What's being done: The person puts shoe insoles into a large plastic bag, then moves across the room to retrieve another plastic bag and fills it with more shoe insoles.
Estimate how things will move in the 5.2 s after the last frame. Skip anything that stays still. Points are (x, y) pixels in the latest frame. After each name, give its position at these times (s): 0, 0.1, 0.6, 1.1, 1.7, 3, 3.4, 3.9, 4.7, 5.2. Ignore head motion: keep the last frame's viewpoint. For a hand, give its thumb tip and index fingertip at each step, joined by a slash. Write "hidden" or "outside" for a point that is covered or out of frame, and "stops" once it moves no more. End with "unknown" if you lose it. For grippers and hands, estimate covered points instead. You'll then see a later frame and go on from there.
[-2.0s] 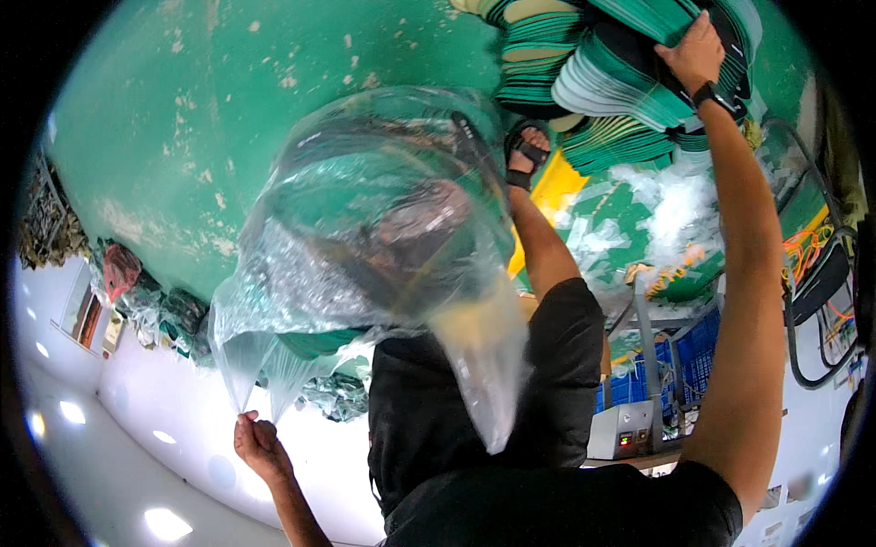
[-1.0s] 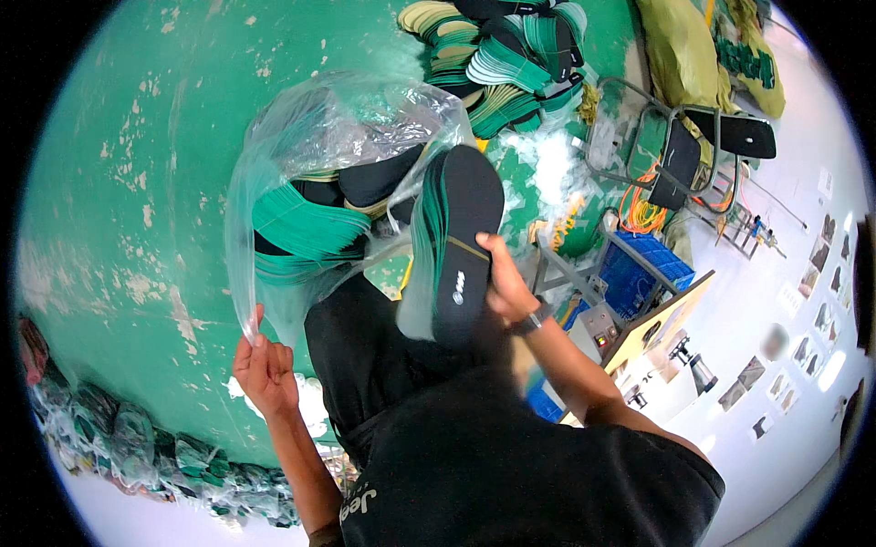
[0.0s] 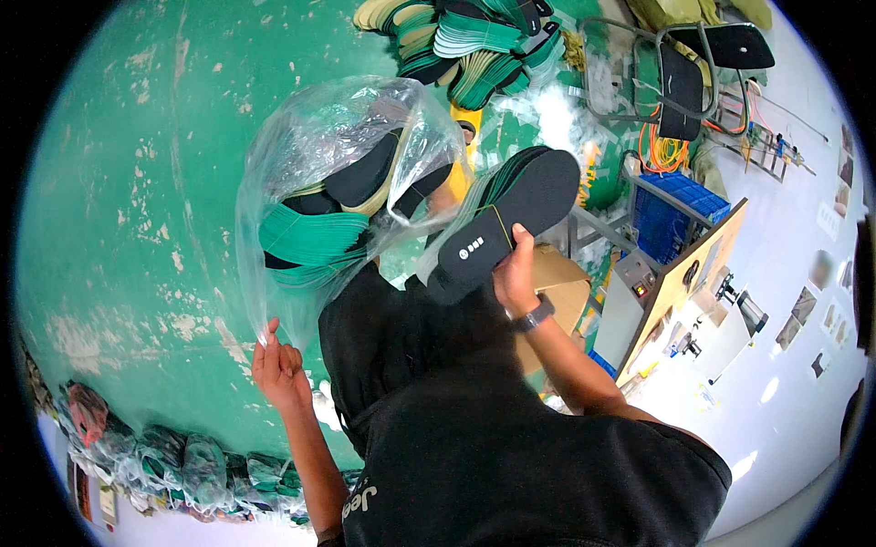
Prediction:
large clear plastic bag of insoles: (342, 191) (345, 193) (350, 201) (361, 199) (352, 198) (357, 198) (350, 199) (372, 112) (345, 159) (267, 156)
bundle of black and green insoles: (500, 223) (477, 245) (437, 230) (475, 265) (423, 213) (396, 181) stops
bundle of black and green insoles: (475, 33) (475, 33) (475, 33) (475, 33) (475, 33) (475, 33) (475, 33) (475, 33) (468, 15) (456, 18)
left hand: (269, 339)/(275, 323) (268, 337)/(275, 322) (262, 346)/(276, 343) (329, 288)/(323, 265) (409, 297)/(410, 287) (291, 343)/(299, 338) (235, 328)/(259, 341) (178, 308)/(192, 335) (186, 340)/(207, 346) (201, 319)/(202, 292)
right hand: (512, 229)/(489, 225) (501, 241)/(475, 243) (456, 210)/(436, 215) (517, 240)/(488, 247) (435, 212)/(420, 218) (479, 173)/(483, 185) (433, 147)/(442, 171) (470, 56)/(475, 83) (476, 30)/(491, 3) (469, 64)/(449, 13)

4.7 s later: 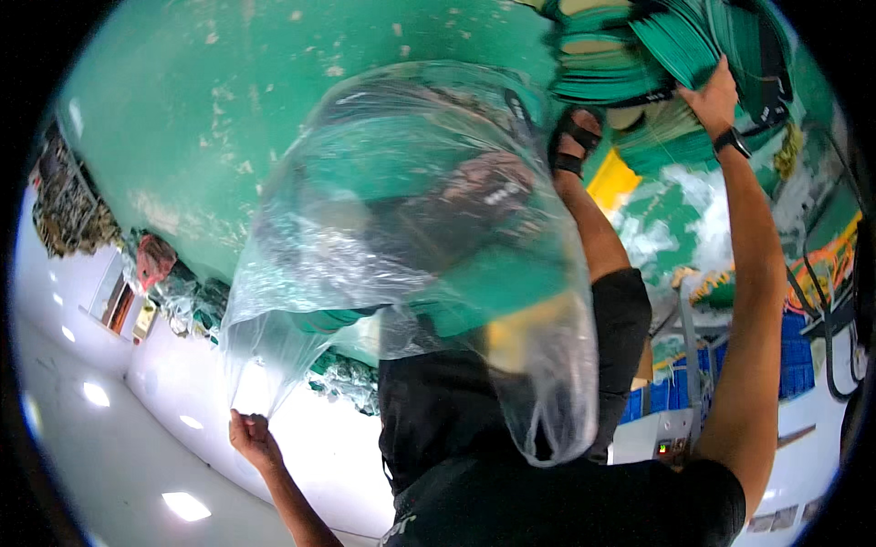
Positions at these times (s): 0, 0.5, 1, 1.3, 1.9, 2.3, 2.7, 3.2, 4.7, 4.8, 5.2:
large clear plastic bag of insoles: (418, 239) (268, 387) (257, 414) (315, 385) (406, 229) (439, 203) (407, 204) (310, 364) (322, 451) (315, 475) (381, 433)
bundle of black and green insoles: (677, 48) (634, 304) (335, 285) (352, 232) (359, 255) (359, 255) (359, 255) (359, 255) hidden hidden hidden
bundle of black and green insoles: outside outside outside outside outside outside outside outside (307, 328) stops
left hand: (229, 420)/(245, 429) (240, 411)/(240, 385) (242, 410)/(242, 388) (245, 409)/(247, 384) (277, 373)/(285, 366) (299, 380)/(293, 370) (264, 398)/(280, 396) (258, 416)/(266, 407) (271, 408)/(276, 406) (255, 415)/(261, 412) (252, 391)/(257, 382)
right hand: (681, 79)/(718, 52) (523, 464)/(574, 377) (315, 350)/(268, 316) (298, 300)/(266, 276) (681, 137)/(705, 120) unknown

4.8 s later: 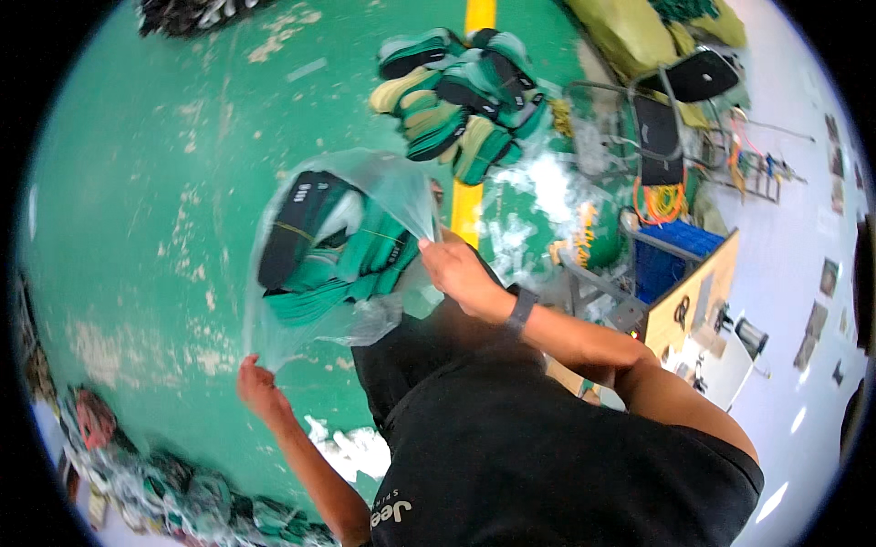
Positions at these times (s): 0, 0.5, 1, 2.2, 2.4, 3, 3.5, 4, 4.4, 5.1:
large clear plastic bag of insoles: (342, 246) (373, 201) (357, 253) (366, 250) (348, 240) (326, 266) (361, 254) (343, 280) (320, 330) (295, 336)
bundle of black and pale green insoles: (495, 75) (495, 75) (496, 76) (482, 121) (500, 95) (362, 263) (374, 257) hidden hidden hidden
left hand: (248, 361)/(254, 359) (251, 325)/(255, 322) (255, 344)/(267, 354) (284, 357)/(292, 359) (284, 366)/(293, 355) (294, 357)/(300, 348) (323, 346)/(330, 343) (385, 332)/(383, 335) (388, 380)/(379, 364) (335, 490)/(337, 489)
right hand: (423, 244)/(432, 274) (448, 173)/(456, 200) (510, 77)/(518, 86) (489, 127)/(492, 112) (513, 125)/(515, 99) (378, 253)/(351, 221) (421, 217)/(430, 214) (387, 318)/(406, 328) (381, 330)/(383, 325) (321, 346)/(333, 342)

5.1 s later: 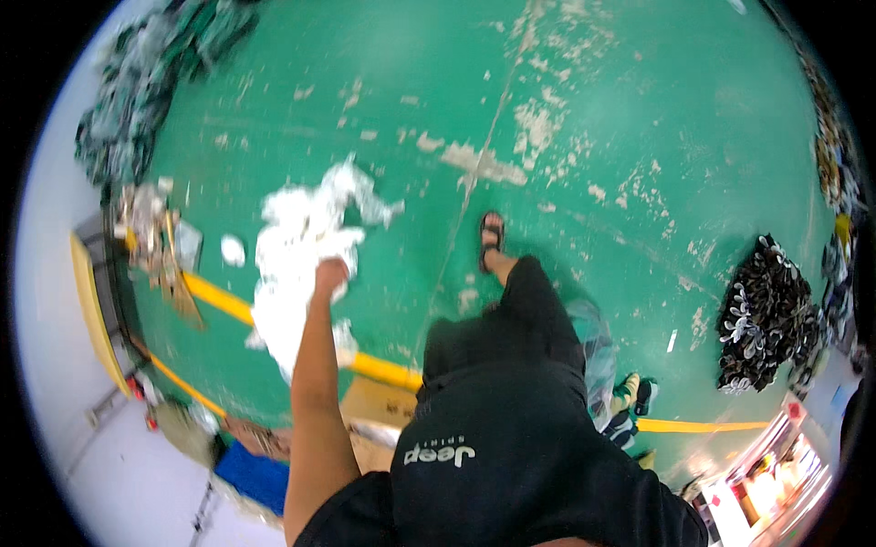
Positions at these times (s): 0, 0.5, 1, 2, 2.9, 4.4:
large clear plastic bag of insoles: (591, 356) (569, 291) (530, 173) outside outside outside
left hand: (341, 272)/(341, 274) (254, 187)/(250, 192) outside outside outside outside
right hand: (597, 403)/(589, 403) (587, 305)/(567, 299) (534, 153)/(514, 145) outside outside outside

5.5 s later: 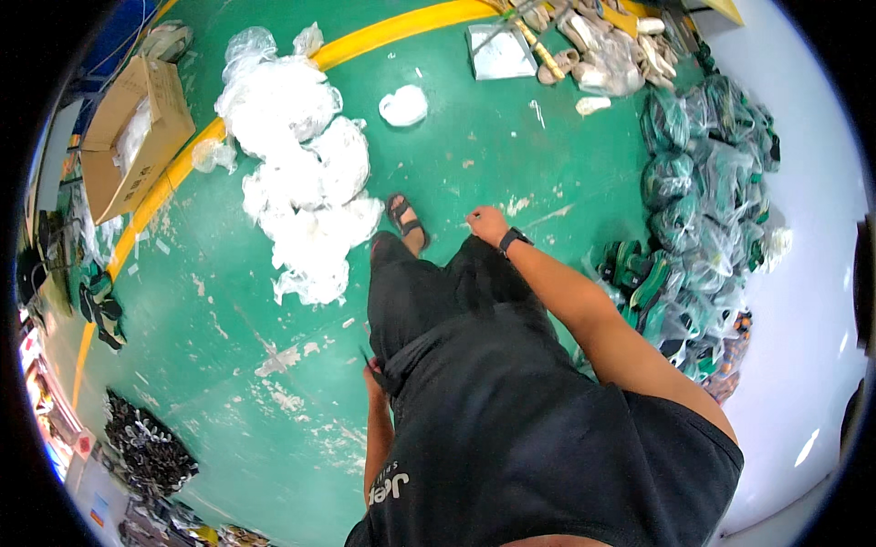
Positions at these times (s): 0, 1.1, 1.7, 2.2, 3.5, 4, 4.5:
empty translucent plastic bag: (404, 105) (397, 195) (349, 404) (329, 464) (224, 425) (245, 457) (266, 439)
left hand: (381, 363)/(390, 360) (448, 284)/(444, 284) (350, 428)/(349, 414) (353, 509)/(352, 499) (233, 451)/(235, 438) (233, 475)/(229, 467) (273, 466)/(268, 453)
right hand: (468, 218)/(472, 223) (405, 185)/(402, 181) (346, 383)/(347, 369) (248, 407)/(243, 394) (245, 470)/(249, 464) (235, 469)/(233, 454) (240, 487)/(241, 476)

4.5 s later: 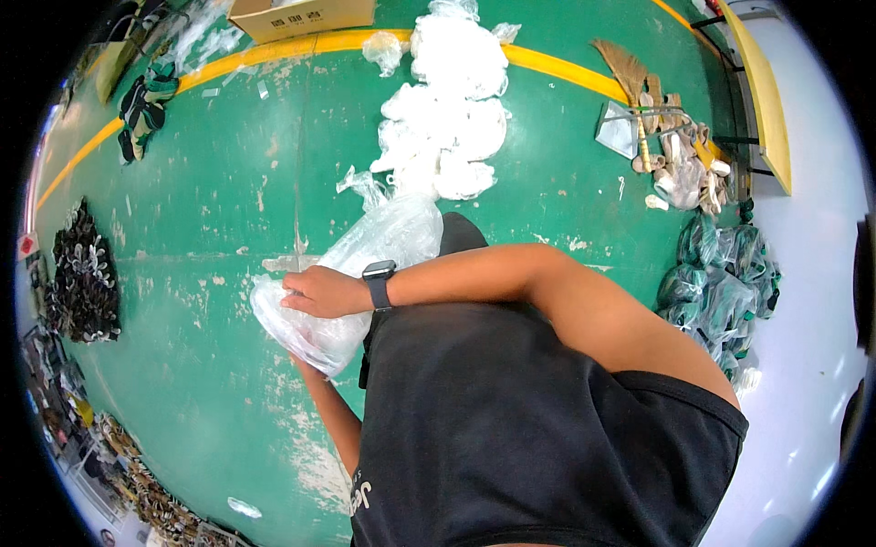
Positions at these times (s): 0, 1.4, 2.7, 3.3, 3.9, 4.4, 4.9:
empty translucent plastic bag: (342, 280) (346, 269) (354, 261) (330, 303) (334, 333) (326, 241) hidden
left hand: (299, 330)/(295, 316) (282, 296)/(272, 286) (341, 307)/(337, 301) (322, 362)/(321, 381) (285, 453)/(299, 471) (239, 379)/(246, 381) unknown
right hand: (287, 308)/(294, 297) (370, 246)/(368, 212) (347, 297)/(349, 296) (347, 360)/(355, 343) (448, 198)/(482, 200) (398, 96)/(397, 106) unknown

